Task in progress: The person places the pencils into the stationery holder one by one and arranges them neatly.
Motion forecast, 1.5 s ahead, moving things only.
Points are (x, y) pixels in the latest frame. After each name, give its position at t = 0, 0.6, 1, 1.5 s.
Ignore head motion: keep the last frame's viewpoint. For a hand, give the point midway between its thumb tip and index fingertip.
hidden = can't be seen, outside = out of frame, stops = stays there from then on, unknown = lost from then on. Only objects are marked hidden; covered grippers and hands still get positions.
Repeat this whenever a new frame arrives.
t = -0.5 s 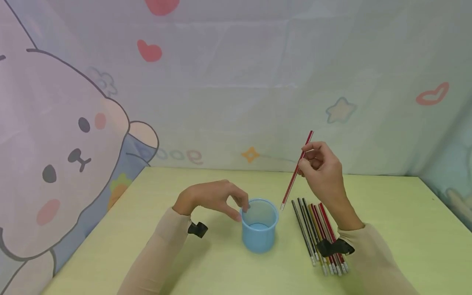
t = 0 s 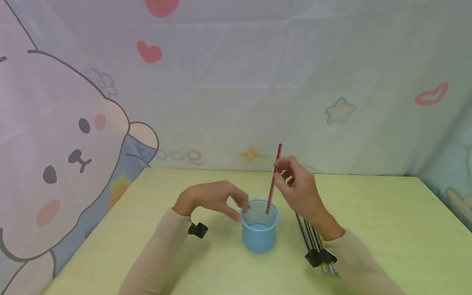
red striped pencil: (274, 180) (255, 209) stops
right hand: (272, 170) (250, 195) (265, 185) (282, 190)

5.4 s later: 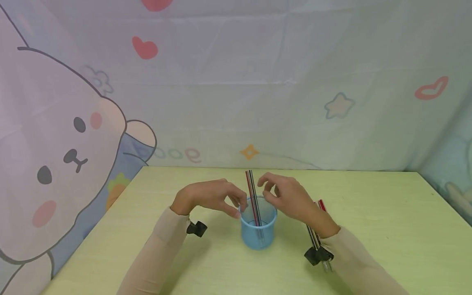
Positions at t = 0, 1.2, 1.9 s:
right hand: (259, 186) (291, 195) (291, 209)

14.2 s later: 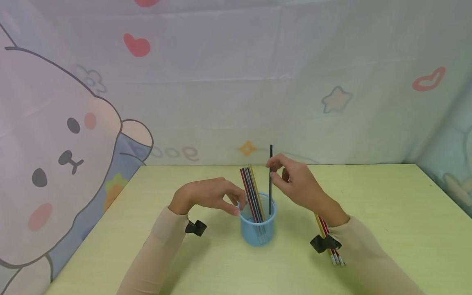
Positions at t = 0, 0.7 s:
dark blue pencil: (271, 181) (260, 197)
right hand: (267, 170) (256, 185)

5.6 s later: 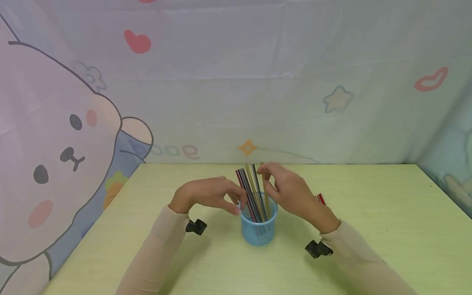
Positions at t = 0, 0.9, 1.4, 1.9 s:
right hand: (260, 175) (278, 170) (302, 184) (307, 198)

